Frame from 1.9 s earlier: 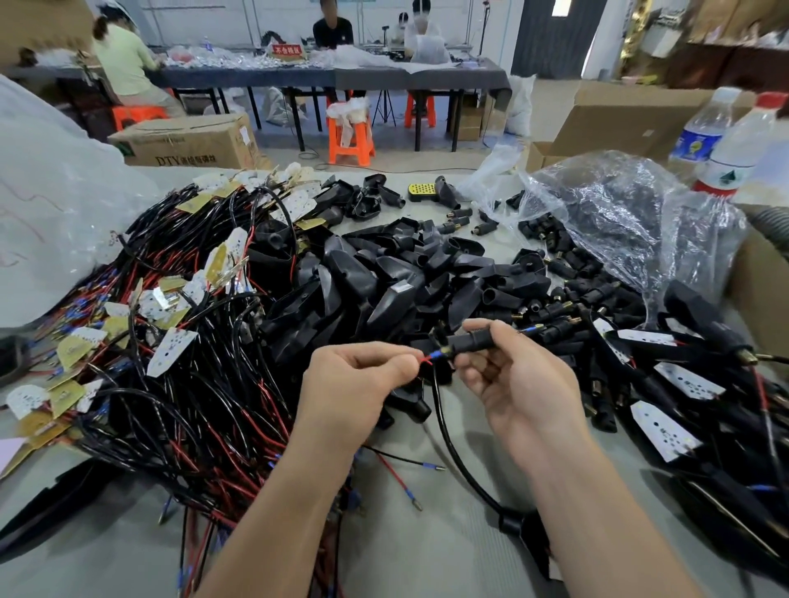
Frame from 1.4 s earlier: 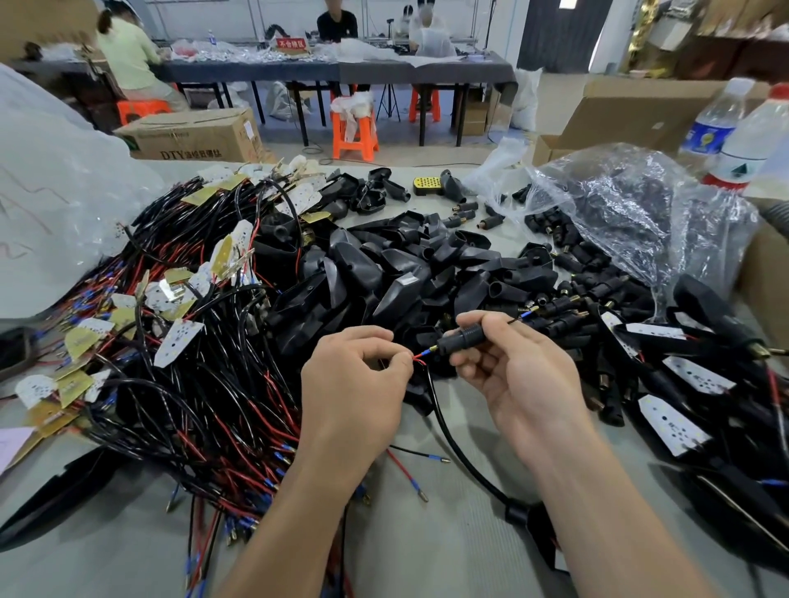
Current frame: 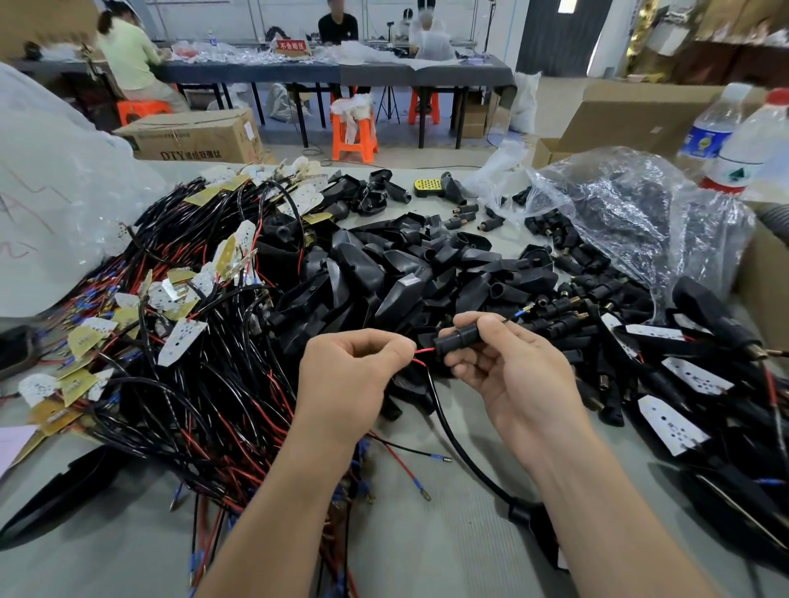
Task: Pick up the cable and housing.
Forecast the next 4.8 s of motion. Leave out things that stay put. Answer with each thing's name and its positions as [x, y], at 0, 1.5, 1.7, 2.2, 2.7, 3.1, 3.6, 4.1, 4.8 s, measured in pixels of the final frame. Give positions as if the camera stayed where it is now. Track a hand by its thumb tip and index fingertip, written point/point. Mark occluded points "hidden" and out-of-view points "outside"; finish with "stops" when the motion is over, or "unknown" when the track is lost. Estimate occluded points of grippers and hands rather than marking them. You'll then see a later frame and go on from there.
black rubber stalk with brass thread: [459, 339] [451, 354] [463, 355] [487, 372] [459, 330] [390, 314] [378, 314] [405, 321] [363, 306]
black turn signal housing: [542, 533] hidden hidden [576, 560] [575, 553] [538, 451] [507, 419] [462, 431] [470, 386]
black cable with LED board: [452, 441] [463, 464] [467, 459] [483, 466] [485, 423] [434, 342] [429, 350] [385, 283] [326, 277]
left hand: [409, 340]/[414, 338] [456, 373]/[451, 362] [458, 369]/[458, 380] [483, 392]/[467, 407] [466, 351]/[487, 371] [417, 331]/[425, 325] [402, 325]/[414, 333] [427, 343]/[437, 337] [384, 316]/[400, 313]
right hand: [482, 318]/[454, 321] [455, 331]/[450, 332] [472, 322]/[467, 315] [501, 305]/[500, 305] [539, 277]/[510, 294] [450, 363]/[443, 387] [456, 380]/[447, 377] [421, 382]/[421, 352] [449, 368]/[434, 373]

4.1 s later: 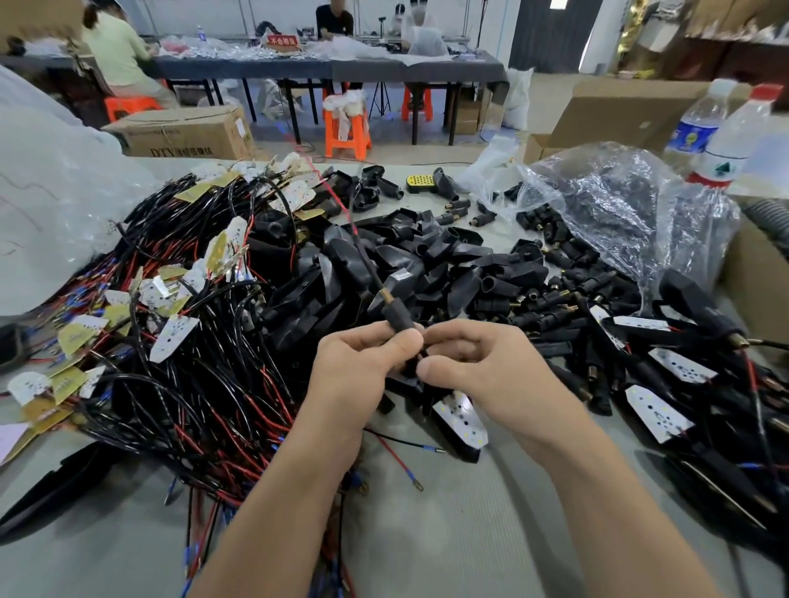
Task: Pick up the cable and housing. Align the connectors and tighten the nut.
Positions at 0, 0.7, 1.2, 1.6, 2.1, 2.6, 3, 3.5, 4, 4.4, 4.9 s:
black rubber stalk with brass thread: [397, 314] [354, 300] [358, 316] [348, 318] [374, 331] [385, 331] [391, 332] [404, 334] [411, 338] [414, 358] [419, 383]
black turn signal housing: [454, 422] [461, 377] [460, 370] [455, 358] [456, 349] [457, 354] [461, 367] [456, 360] [457, 361] [445, 349] [528, 397]
black cable with LED board: [376, 277] [317, 272] [302, 289] [286, 295] [305, 308] [310, 309] [318, 287] [321, 292] [325, 298] [341, 319] [356, 356]
left hand: [419, 336]/[428, 330] [376, 310]/[391, 307] [408, 333]/[407, 319] [401, 332]/[403, 319] [395, 333]/[395, 322] [405, 333]/[414, 320] [415, 349]/[424, 333] [394, 327]/[413, 306] [389, 323]/[405, 314] [363, 324]/[372, 313] [313, 304]/[323, 298]
right hand: [412, 374]/[413, 345] [440, 361]/[426, 365] [438, 368]/[482, 360] [441, 356]/[469, 341] [450, 344]/[441, 321] [452, 349]/[441, 329] [453, 361]/[441, 348] [453, 355]/[439, 341] [461, 354]/[444, 339] [421, 341]/[419, 326] [393, 392]/[385, 381]

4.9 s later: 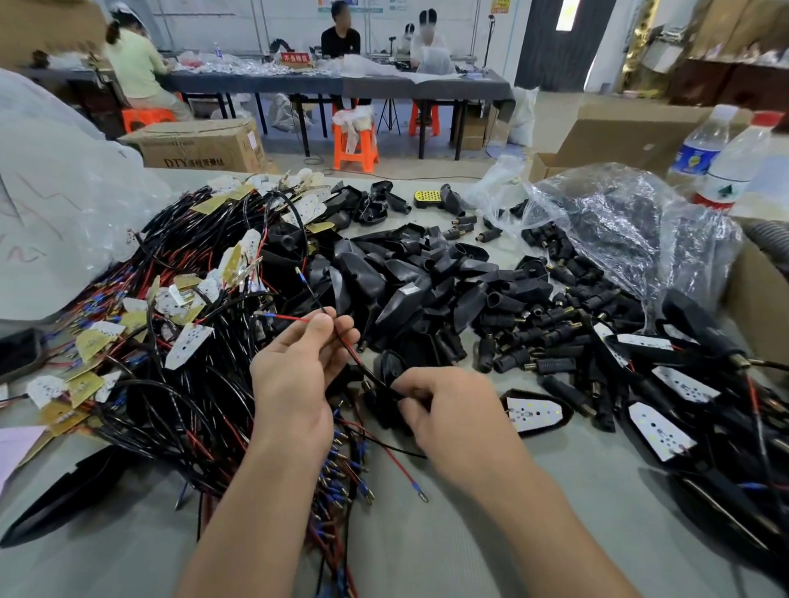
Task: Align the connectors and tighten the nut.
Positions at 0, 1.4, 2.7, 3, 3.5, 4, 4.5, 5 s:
black rubber stalk with brass thread: [425, 397] [727, 370] stops
black turn signal housing: [533, 413] [681, 325] stops
black cable with LED board: [365, 369] outside [784, 418] stops
black turn signal housing: hidden hidden hidden [361, 406] [367, 362] [125, 328] [200, 340] [261, 362]
black cable with LED board: hidden hidden hidden hidden hidden hidden [254, 339] [352, 267]
empty black turn signal housing: hidden hidden [341, 385] [305, 318] [305, 318] [305, 318] [305, 318] [329, 393]
left hand: [325, 318]/[335, 311] outside [301, 396]/[333, 358] [340, 383]/[352, 367] [356, 404]/[367, 327] [114, 321]/[139, 293] [177, 330]/[217, 305] [246, 344]/[262, 317]
right hand: [400, 405]/[393, 394] outside [392, 402]/[390, 381] [381, 402]/[372, 373] [362, 379]/[360, 409] [260, 387]/[282, 411] [257, 392]/[266, 390] [339, 284]/[322, 287]

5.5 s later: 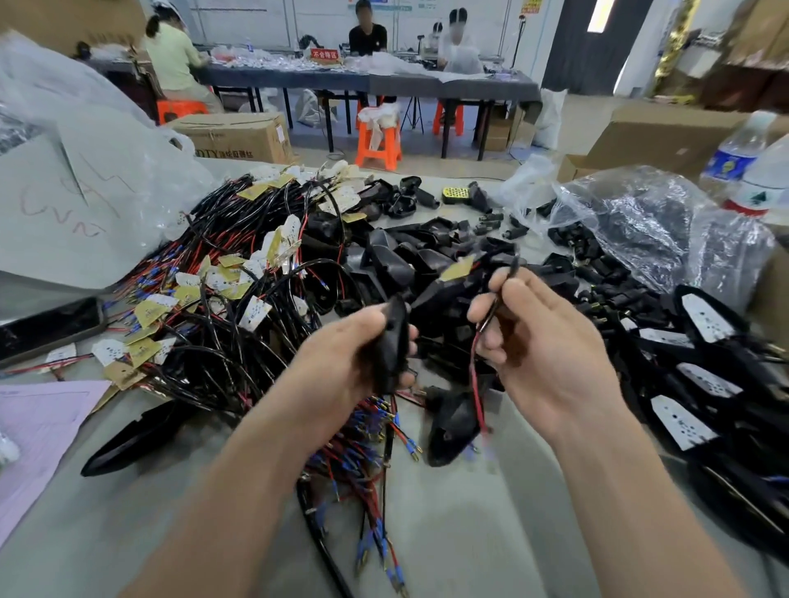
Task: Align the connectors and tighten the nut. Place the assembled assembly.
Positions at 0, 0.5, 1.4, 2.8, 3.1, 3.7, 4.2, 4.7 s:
black turn signal housing: [391, 345] [434, 374] [419, 369] [475, 354] [477, 362] [473, 369] [474, 366] [474, 352]
black cable with LED board: [503, 284] [549, 298] [468, 315] [419, 366] [438, 358] [419, 358] [409, 364] [401, 363]
left hand: [377, 317]/[406, 314] [424, 348]/[456, 331] [413, 323]/[462, 336] [456, 365]/[474, 338] [461, 365]/[465, 333] [454, 357]/[452, 335] [445, 369]/[455, 330] [440, 364]/[442, 326]
right hand: [496, 288]/[489, 287] [564, 287]/[557, 284] [430, 356]/[425, 346] [491, 336]/[496, 330] [484, 344]/[490, 333] [469, 349]/[473, 341] [489, 355]/[490, 348] [486, 356]/[481, 333]

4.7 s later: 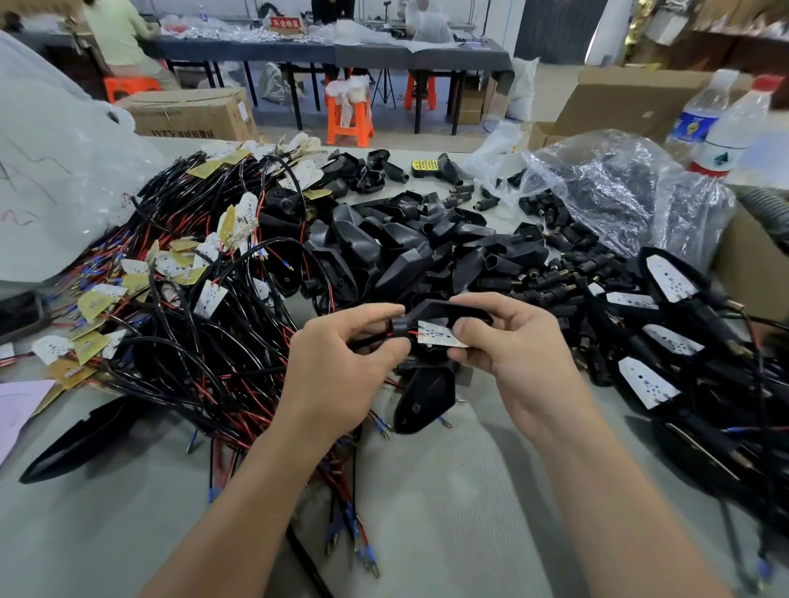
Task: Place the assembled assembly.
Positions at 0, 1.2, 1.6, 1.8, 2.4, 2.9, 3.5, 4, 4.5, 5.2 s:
black turn signal housing: [441, 325] [459, 330] [464, 371] [477, 442] [504, 394] [497, 437] [536, 448] [499, 375] [498, 408] [507, 434]
black cable with LED board: [366, 342] [381, 347] [384, 360] [394, 385] [405, 304] [394, 327] [392, 330] [363, 344] [389, 419] [392, 423]
black rubber stalk with brass thread: hidden hidden hidden hidden hidden hidden hidden hidden [484, 321] [455, 298]
empty black turn signal housing: [424, 398] [424, 398] [424, 398] [421, 433] [424, 448] stops
left hand: [406, 341]/[407, 300] [419, 338]/[434, 338] [411, 359]/[419, 345] [412, 386]/[449, 368] [345, 295]/[351, 351] [364, 307]/[379, 322] [309, 289]/[335, 295] [283, 281]/[310, 296] [361, 311]/[369, 314] [382, 330]/[399, 318]
right hand: [453, 330]/[448, 306] [449, 305]/[462, 265] [457, 355]/[455, 365] [450, 407]/[448, 414] [452, 348]/[442, 362] [423, 386]/[429, 421] [452, 406]/[461, 440] [510, 308]/[496, 305] [492, 346]/[467, 305] [458, 300]/[468, 296]

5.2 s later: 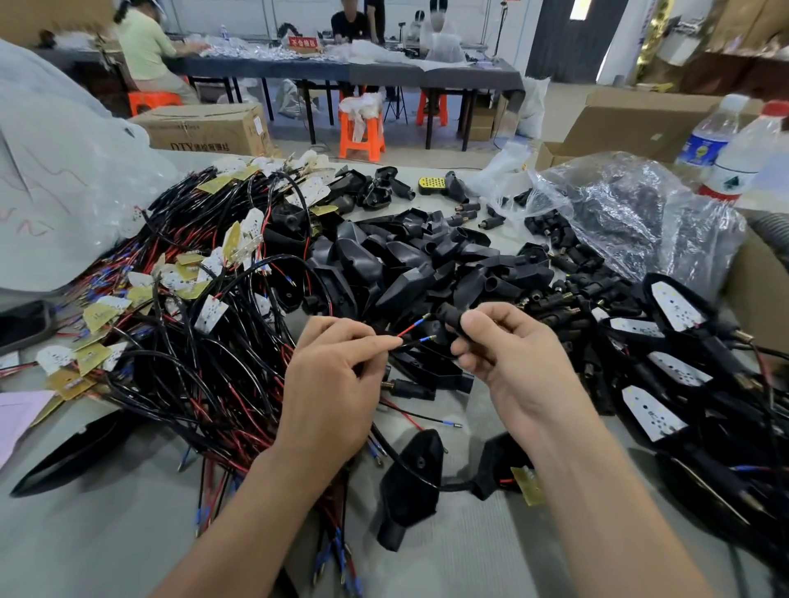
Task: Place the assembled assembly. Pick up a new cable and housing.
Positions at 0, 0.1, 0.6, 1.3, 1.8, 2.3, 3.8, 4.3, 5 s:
black turn signal housing: [503, 464] [503, 464] [504, 469] [506, 472] [509, 472] [510, 505] [567, 506] [603, 490] [611, 494]
black cable with LED board: [386, 446] [386, 446] [389, 452] [392, 456] [393, 458] [400, 467] [425, 462] [444, 445] [443, 441]
black rubber stalk with brass thread: [454, 321] [448, 327] [449, 334] [467, 325] [459, 338] [410, 350] [431, 349] [451, 343] [451, 337]
left hand: [379, 351]/[396, 339] [379, 350]/[393, 337] [387, 351]/[403, 336] [386, 347]/[402, 335] [392, 348]/[409, 337] [406, 369]/[389, 294] [423, 358]/[420, 343] [377, 323]/[403, 328] [401, 350]/[412, 355]
right hand: [457, 323]/[466, 319] [457, 328]/[467, 320] [457, 331]/[461, 315] [474, 322]/[466, 312] [462, 334]/[459, 314] [415, 342]/[433, 332] [440, 327]/[430, 336] [468, 328]/[458, 329] [473, 320]/[462, 323]

